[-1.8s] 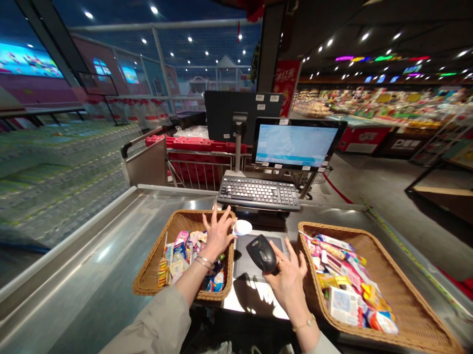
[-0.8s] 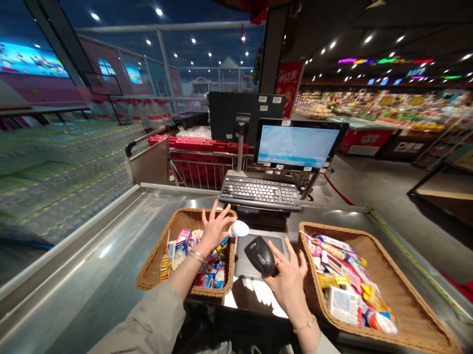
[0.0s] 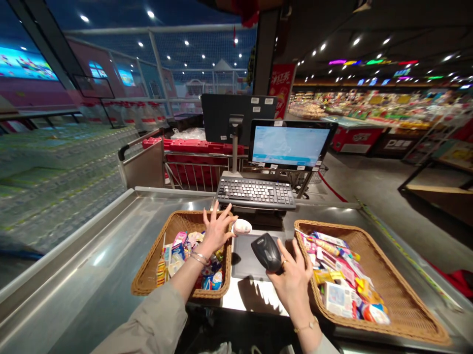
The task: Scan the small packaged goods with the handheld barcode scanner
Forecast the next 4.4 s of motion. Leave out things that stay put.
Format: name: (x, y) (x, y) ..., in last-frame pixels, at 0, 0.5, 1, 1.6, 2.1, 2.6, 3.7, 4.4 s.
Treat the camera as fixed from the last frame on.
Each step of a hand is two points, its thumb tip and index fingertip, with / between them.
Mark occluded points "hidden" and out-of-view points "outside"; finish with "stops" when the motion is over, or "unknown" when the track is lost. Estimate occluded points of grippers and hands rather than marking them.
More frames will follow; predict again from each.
black handheld barcode scanner: (267, 252) (284, 254) (315, 258) (363, 275) (383, 286) (389, 290) (311, 246) (264, 242)
white egg-shaped candy: (242, 227) (259, 227) (280, 229) (312, 242) (324, 259) (319, 271) stops
left hand: (234, 234)/(236, 220) (251, 234)/(254, 219) (272, 234)/(276, 219) (304, 245)/(309, 232) (317, 263)/(326, 250) (316, 262)/(335, 248) (268, 243)/(270, 219) (218, 245)/(216, 227)
right hand: (274, 267)/(270, 255) (290, 270)/(287, 258) (314, 270)/(318, 259) (357, 285)/(362, 281) (378, 292)/(383, 290) (384, 298)/(387, 298) (310, 255)/(313, 250) (265, 253)/(267, 246)

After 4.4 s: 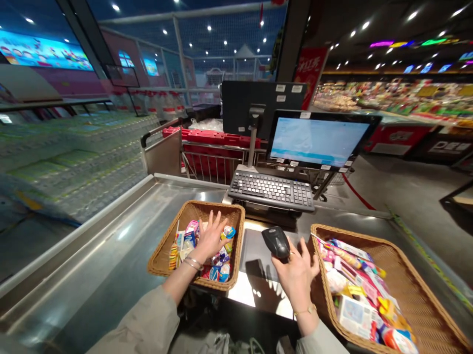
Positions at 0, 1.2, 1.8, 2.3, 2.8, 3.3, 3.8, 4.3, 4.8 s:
black handheld barcode scanner: (276, 243) (269, 244) (269, 244) (267, 245) (264, 246) (266, 248) (265, 246) (265, 248) (259, 251)
pink candy tube: hidden hidden hidden hidden (205, 240) (204, 241) (213, 231) (233, 227) (239, 230)
left hand: (228, 238)/(228, 220) (215, 247)/(220, 246) (217, 248)/(217, 253) (212, 241)/(211, 238) (202, 240)/(202, 238) (201, 242)/(201, 239) (206, 233)/(206, 231) (225, 231)/(225, 227) (231, 234)/(232, 229)
right hand: (277, 254)/(279, 247) (267, 253)/(269, 252) (267, 254)/(271, 252) (265, 255)/(268, 252) (263, 257)/(266, 254) (265, 259)/(268, 254) (265, 258)/(266, 253) (266, 260)/(266, 254) (263, 265)/(261, 262)

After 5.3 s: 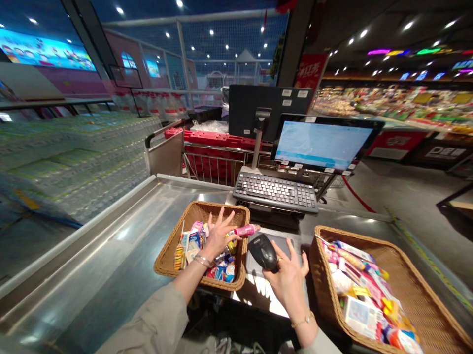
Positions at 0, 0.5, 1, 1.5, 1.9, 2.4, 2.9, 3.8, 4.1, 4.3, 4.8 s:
black handheld barcode scanner: (263, 252) (262, 252) (262, 255) (270, 253) (285, 254) (313, 262) (345, 281) (401, 312) (420, 325) (433, 335) outside
pink candy tube: (245, 231) (245, 231) (246, 230) (249, 229) (265, 227) (291, 230) (316, 239) (354, 256) (361, 263) (365, 270) (379, 287)
left hand: (238, 236)/(238, 230) (239, 236)/(239, 229) (239, 236)/(240, 229) (244, 234)/(244, 227) (256, 231)/(258, 225) (281, 233)/(283, 226) (308, 240)/(311, 233) (343, 253)/(350, 251) (354, 263)/(361, 258) (360, 269)/(366, 264) (374, 285)/(385, 281)
right hand: (270, 267)/(266, 264) (268, 267)/(264, 265) (268, 268)/(264, 264) (279, 267)/(276, 262) (293, 270)/(289, 261) (319, 280)/(317, 265) (347, 293)/(352, 284) (401, 327)/(408, 321) (422, 340)/(425, 338) (435, 350)/(438, 351) outside

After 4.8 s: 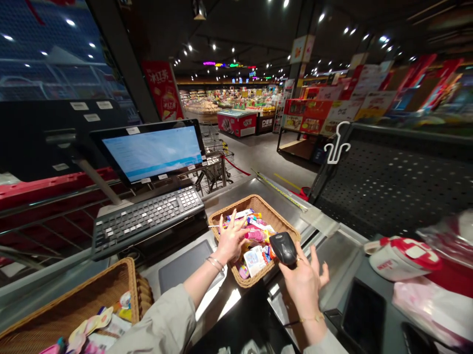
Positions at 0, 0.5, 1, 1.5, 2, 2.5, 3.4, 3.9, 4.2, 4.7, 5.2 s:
black handheld barcode scanner: (283, 248) (275, 247) (238, 248) (201, 260) (173, 278) (164, 288) stops
blue and red candy stick pack: hidden hidden hidden hidden hidden hidden hidden hidden outside (100, 319) (121, 298)
left hand: (248, 240)/(251, 232) (240, 234)/(240, 221) (208, 242)/(202, 223) (164, 272)/(153, 253) (111, 323)/(98, 306) outside/(89, 337) outside outside outside (87, 339)/(85, 331) (110, 314)/(111, 308)
right hand: (283, 257)/(288, 255) (275, 257)/(279, 252) (238, 256)/(244, 245) (206, 271)/(208, 260) (179, 291)/(181, 280) (169, 299)/(173, 289) (167, 301)/(171, 293) (168, 300)/(171, 292) (171, 299)/(173, 289) (172, 300)/(174, 290) (173, 300)/(174, 292)

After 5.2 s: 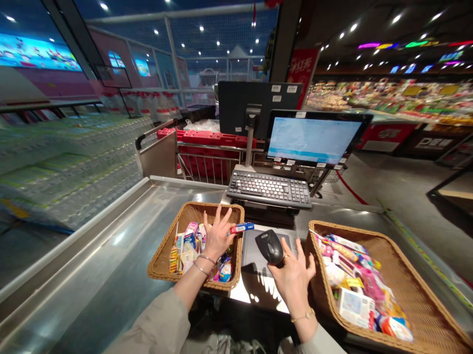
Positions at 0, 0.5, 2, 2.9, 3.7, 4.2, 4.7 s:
black handheld barcode scanner: (270, 247) (267, 246) (264, 249) (269, 249) (298, 254) (329, 264) (358, 276)
blue and red candy stick pack: (242, 227) (245, 227) (247, 227) (248, 226) (278, 225) (309, 231) (335, 239)
left hand: (234, 231)/(235, 228) (239, 231)/(240, 229) (240, 230)/(240, 229) (241, 230)/(241, 227) (271, 229)/(270, 226) (300, 234)/(299, 229) (322, 238)/(323, 234)
right hand: (274, 260)/(274, 255) (272, 261)/(270, 255) (271, 263)/(268, 260) (277, 263)/(274, 253) (306, 271)/(302, 259) (334, 278)/(336, 267) (360, 290)/(365, 280)

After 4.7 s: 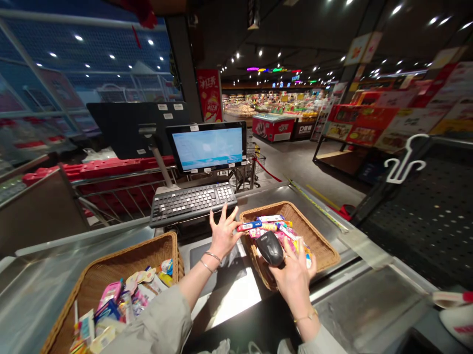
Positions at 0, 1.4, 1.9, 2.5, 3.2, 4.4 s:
black handheld barcode scanner: (271, 248) (298, 244) (299, 245) (286, 244) (231, 246) (195, 267)
blue and red candy stick pack: (250, 226) (271, 229) stops
left hand: (242, 231)/(243, 227) (265, 227)/(267, 224) (269, 231)/(271, 226) (262, 230)/(260, 218) (199, 254)/(194, 239) (150, 329)/(149, 314)
right hand: (273, 258)/(275, 248) (300, 254)/(304, 248) (301, 255)/(304, 251) (288, 253)/(291, 248) (235, 257)/(236, 251) (199, 278)/(202, 275)

